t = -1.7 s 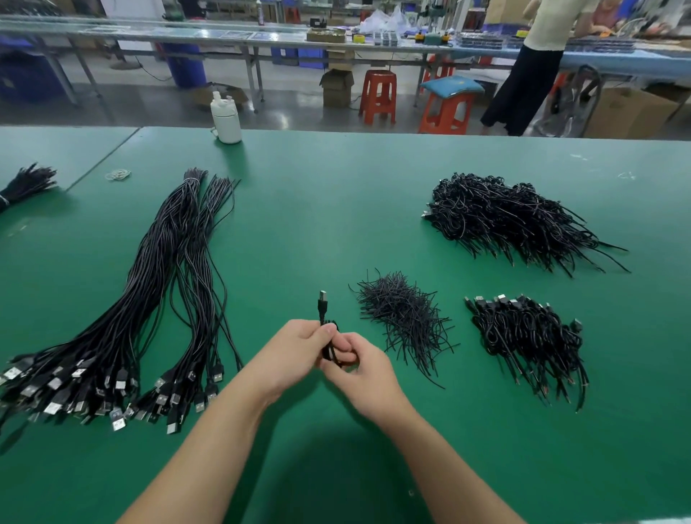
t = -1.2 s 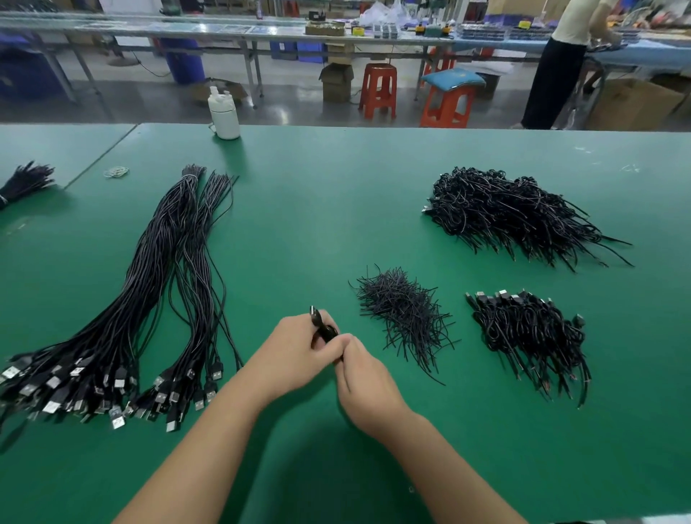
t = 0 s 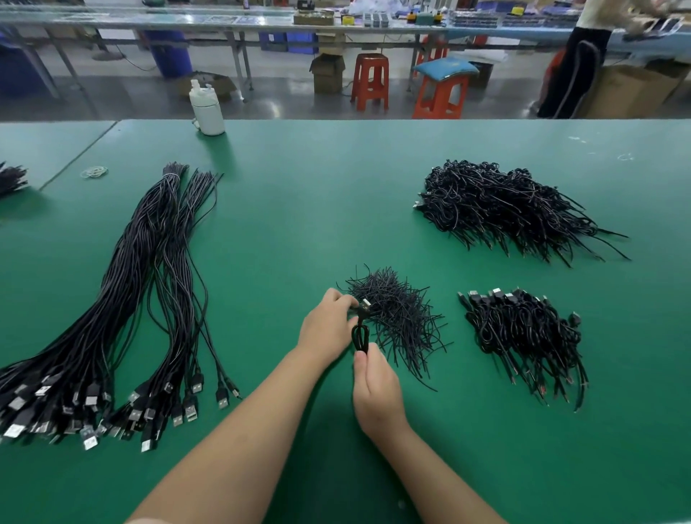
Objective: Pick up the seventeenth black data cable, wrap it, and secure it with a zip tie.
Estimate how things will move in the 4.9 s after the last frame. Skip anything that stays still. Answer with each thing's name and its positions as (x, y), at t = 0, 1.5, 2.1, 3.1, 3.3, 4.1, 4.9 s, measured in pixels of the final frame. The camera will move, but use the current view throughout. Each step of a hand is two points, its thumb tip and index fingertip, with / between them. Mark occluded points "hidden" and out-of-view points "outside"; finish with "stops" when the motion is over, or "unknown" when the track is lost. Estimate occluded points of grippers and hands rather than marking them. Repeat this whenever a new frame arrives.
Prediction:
black USB data cable: (361, 339) (350, 342) (349, 342) (343, 365) (331, 371) (327, 375) (310, 355)
thin black twist tie: hidden (329, 337) (341, 358) (343, 354) (332, 361) (328, 372) hidden
left hand: (359, 313)/(356, 306) (318, 342)/(324, 337) (341, 357)/(346, 360) (335, 352)/(341, 360) (328, 360)/(331, 366) (330, 350)/(324, 375) (313, 372)/(321, 367)
right hand: (359, 353)/(361, 371) (353, 354)/(359, 373) (350, 355)/(350, 369) (339, 367)/(344, 380) (331, 377)/(338, 387) (331, 386)/(337, 392) (336, 383)/(343, 399)

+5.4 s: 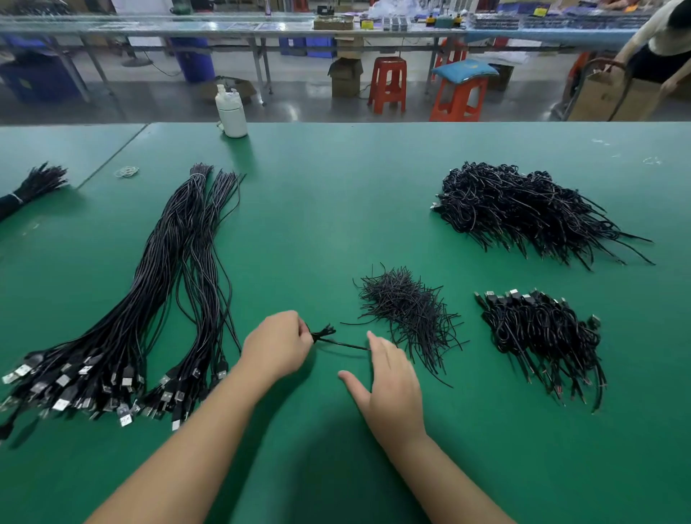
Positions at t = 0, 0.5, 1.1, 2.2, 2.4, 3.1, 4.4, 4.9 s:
black USB data cable: (321, 335) (344, 334) (353, 358) (347, 340) (353, 347) (360, 357) (360, 328) (359, 344)
thin black twist tie: hidden (336, 340) hidden (344, 335) (347, 328) hidden (349, 329) (356, 343)
left hand: (303, 330)/(301, 340) (331, 345)/(333, 349) (342, 352)/(338, 354) (338, 336)/(335, 342) (338, 340)/(340, 338) (329, 360)/(343, 348) (344, 330)/(340, 337) (346, 341)/(345, 347)
right hand: (342, 373)/(372, 336) (334, 347)/(332, 353) (345, 330)/(347, 327) (349, 329)/(342, 325) (349, 326)/(350, 324) (348, 330)/(346, 326) (353, 342)/(353, 325) (360, 335)/(353, 348)

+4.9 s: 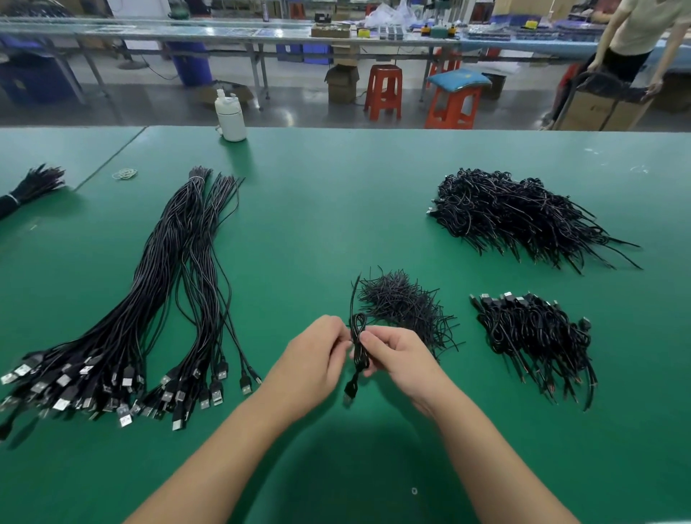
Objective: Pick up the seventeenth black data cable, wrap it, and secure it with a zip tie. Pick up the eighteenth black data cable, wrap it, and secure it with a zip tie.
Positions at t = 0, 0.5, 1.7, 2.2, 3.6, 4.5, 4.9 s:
black USB data cable: (360, 344) (361, 340) (473, 309) (470, 312) (480, 326) stops
black USB data cable: hidden hidden hidden hidden (226, 310) (332, 334) (343, 346)
left hand: (346, 341)/(345, 346) (343, 336)/(342, 342) (300, 356)/(305, 347) (299, 360)/(303, 350) (245, 365)/(259, 360) (348, 326)/(349, 332) (357, 340)/(368, 329)
right hand: (360, 335)/(352, 348) (360, 348)/(346, 331) (474, 312)/(479, 332) (467, 317)/(488, 313) (349, 359)/(350, 360) (347, 351)/(348, 364) (349, 352)/(354, 368)

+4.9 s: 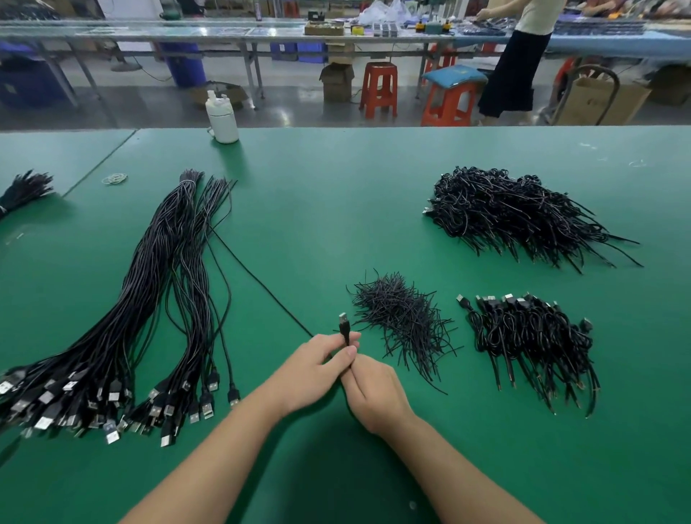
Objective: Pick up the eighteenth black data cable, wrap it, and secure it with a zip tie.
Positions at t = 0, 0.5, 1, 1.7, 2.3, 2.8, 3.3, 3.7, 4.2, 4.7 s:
black USB data cable: (337, 354) (335, 357) (336, 366) (308, 387) (286, 340) (305, 342) (316, 350) (328, 361) (328, 351) (328, 339)
left hand: (352, 348)/(363, 337) (336, 331)/(360, 335) (323, 364)/(327, 392) (326, 372)/(335, 400) (271, 303)/(292, 298) (303, 320)/(324, 325) (316, 317)/(330, 324) (340, 335)/(344, 353) (333, 332)/(314, 363) (337, 338)/(332, 351)
right hand: (343, 361)/(349, 378) (340, 367)/(350, 386) (356, 330)/(368, 359) (333, 346)/(345, 381) (320, 361)/(330, 383) (328, 345)/(336, 365) (307, 380)/(313, 344) (312, 382)/(324, 366) (334, 364)/(343, 373) (333, 359)/(329, 354)

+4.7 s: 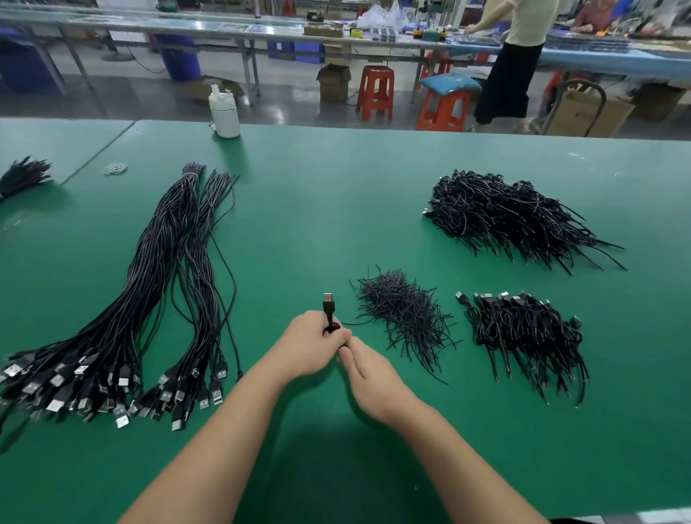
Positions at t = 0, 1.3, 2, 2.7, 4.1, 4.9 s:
black USB data cable: (336, 330) (362, 343) (358, 352) (360, 350) (353, 379) (359, 360)
thin black twist tie: (360, 323) (352, 358) (374, 356) (375, 350) hidden hidden
left hand: (345, 328)/(340, 341) (338, 356)/(342, 359) (358, 356)/(362, 370) (357, 383)/(355, 382) (355, 358)/(350, 368) (340, 402)/(347, 390)
right hand: (342, 348)/(336, 344) (370, 351)/(372, 373) (368, 361)/(361, 375) (368, 355)/(370, 376) (353, 381)/(365, 402) (356, 381)/(355, 398)

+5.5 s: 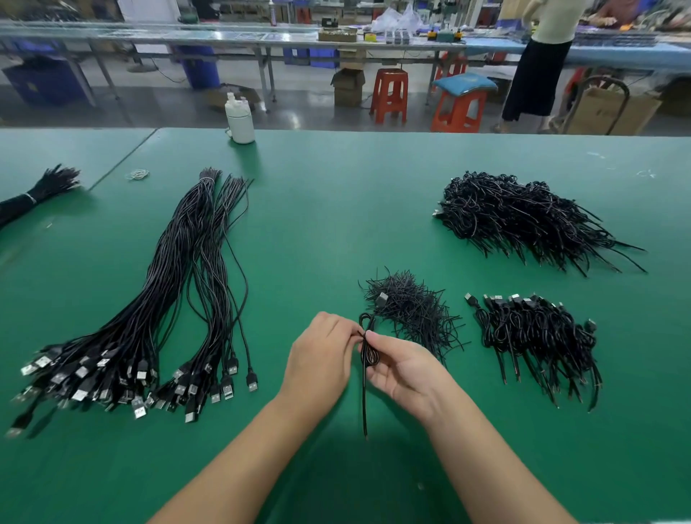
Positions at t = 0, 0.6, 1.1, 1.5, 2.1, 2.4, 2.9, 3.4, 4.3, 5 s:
black USB data cable: (368, 344) (365, 343) (365, 336) (370, 337) (362, 326) (364, 339) (369, 344) (364, 330) (363, 324) (366, 338)
thin black twist tie: (362, 336) (359, 334) (355, 327) (354, 328) (352, 324) (354, 326) (358, 329) (355, 329) (356, 328) (361, 335)
right hand: (362, 338)/(358, 341) (362, 334)/(357, 339) (363, 324)/(360, 320) (364, 335)/(352, 326) (363, 335)/(350, 326) (364, 331)/(351, 324) (373, 333)/(356, 330) (361, 339)/(355, 341) (362, 331)/(360, 329) (363, 329)/(361, 337)

